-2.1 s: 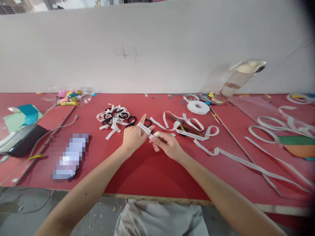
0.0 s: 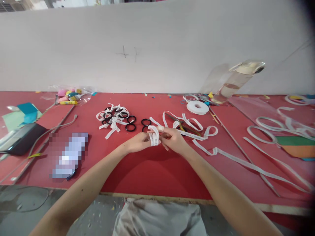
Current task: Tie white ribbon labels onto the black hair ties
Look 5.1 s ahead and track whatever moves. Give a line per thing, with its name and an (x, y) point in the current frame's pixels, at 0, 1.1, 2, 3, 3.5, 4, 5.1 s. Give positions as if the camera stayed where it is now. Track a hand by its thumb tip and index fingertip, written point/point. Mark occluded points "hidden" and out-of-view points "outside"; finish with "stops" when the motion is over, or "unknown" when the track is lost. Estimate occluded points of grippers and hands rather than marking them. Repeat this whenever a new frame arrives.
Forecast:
white printed ribbon label: (155, 136) (157, 138) (142, 134) (154, 145) (152, 141) (146, 131) (145, 130)
right hand: (155, 136)/(149, 129) (159, 137)/(150, 135) (153, 135)/(152, 138) (157, 136)/(152, 133) (158, 135)/(152, 128) (150, 140)/(150, 133) (150, 138)/(149, 136)

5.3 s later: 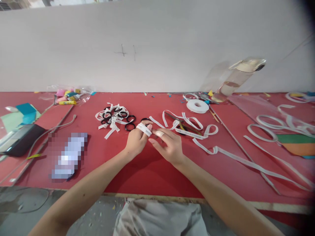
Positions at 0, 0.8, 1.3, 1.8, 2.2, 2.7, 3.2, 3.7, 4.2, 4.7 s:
white printed ribbon label: (145, 129) (149, 148) (153, 150) (155, 143) (143, 137) (140, 132) stops
left hand: (149, 125)/(153, 125) (167, 147)/(161, 170) (168, 156)/(168, 174) (165, 150)/(173, 157) (150, 130)/(170, 141) (143, 118)/(166, 130) (144, 119)/(165, 126) (142, 120)/(164, 123) (141, 118)/(158, 115) (147, 120)/(159, 116)
right hand: (152, 137)/(150, 133) (148, 148)/(141, 132) (151, 138)/(146, 137) (160, 130)/(155, 129) (157, 132)/(152, 131) (154, 131)/(154, 133) (155, 130)/(154, 131) (154, 130)/(153, 132) (152, 137)/(151, 138) (147, 143)/(141, 140)

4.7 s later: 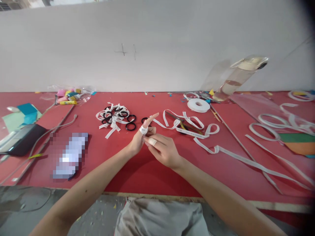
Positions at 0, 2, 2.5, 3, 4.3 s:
white printed ribbon label: (143, 131) (146, 134) (144, 130) (144, 131) (136, 128)
right hand: (148, 142)/(142, 140) (136, 155)/(139, 135) (135, 154)/(138, 138) (136, 156)/(136, 133) (148, 136)/(152, 139)

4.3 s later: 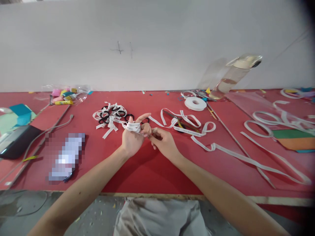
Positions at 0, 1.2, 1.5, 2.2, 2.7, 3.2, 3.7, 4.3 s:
white printed ribbon label: (133, 127) (146, 135) (152, 147) (154, 146) (152, 146) (155, 152) (156, 157) (154, 155)
black hair tie: hidden hidden (144, 129) (144, 129) (144, 132) (158, 128) (148, 137) (150, 143)
left hand: (131, 115)/(150, 115) (156, 132)/(159, 138) (168, 153)/(164, 160) (161, 139)/(172, 164) (161, 135)/(172, 161) (165, 145)/(174, 175) (169, 153)/(174, 182) (169, 153)/(173, 179)
right hand: (146, 135)/(150, 138) (166, 129)/(162, 124) (151, 143)/(147, 143) (156, 126)/(154, 131) (149, 131)/(146, 132) (154, 127)/(154, 125) (149, 136)/(146, 136) (151, 146)/(145, 143)

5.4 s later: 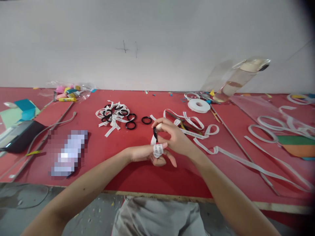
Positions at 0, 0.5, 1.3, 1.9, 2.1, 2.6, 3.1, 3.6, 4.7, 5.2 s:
white printed ribbon label: (157, 149) (157, 152) (154, 143) (153, 139) (154, 143) (148, 134) (147, 134) stops
black hair tie: (155, 133) (156, 142) (145, 138) (147, 131) (149, 138) (143, 128) (142, 124) (140, 124) (138, 126) (138, 126)
left hand: (169, 142)/(175, 168) (170, 152)/(175, 172) (161, 133)/(179, 153) (160, 133)/(179, 146) (165, 143)/(179, 142) (153, 122)/(163, 139) (148, 120)/(155, 135) (149, 121)/(163, 123) (148, 121)/(163, 121) (149, 120)/(164, 123)
right hand: (159, 136)/(158, 137) (156, 132)/(159, 135) (159, 128)/(163, 133) (165, 121)/(166, 124) (164, 120)/(165, 126) (161, 129)/(162, 132) (154, 138)/(156, 142) (153, 137)/(154, 140) (151, 137)/(149, 138) (150, 137)/(149, 138)

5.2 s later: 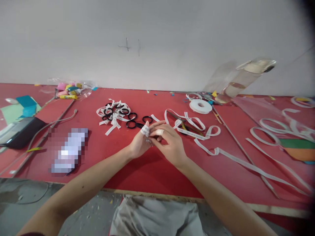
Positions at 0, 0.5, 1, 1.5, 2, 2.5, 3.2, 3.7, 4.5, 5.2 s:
white printed ribbon label: (146, 132) (145, 131) (146, 130) (148, 131) (149, 130) (149, 130) (151, 132) (153, 128) (149, 129) (148, 129)
left hand: (150, 119)/(165, 123) (150, 119)/(164, 121) (149, 118)/(166, 124) (152, 119)/(154, 135) (153, 119)/(159, 134) (153, 119)/(166, 127) (158, 123)/(158, 136) (156, 125)/(162, 131) (156, 121)/(166, 130) (153, 120)/(156, 135)
right hand: (151, 136)/(150, 137) (151, 135)/(146, 132) (151, 136)/(147, 135) (151, 136)/(150, 136) (157, 133)/(152, 136) (156, 134)/(151, 134) (153, 134)/(155, 138) (131, 150)/(132, 148) (109, 161)/(102, 160) (152, 133)/(152, 130)

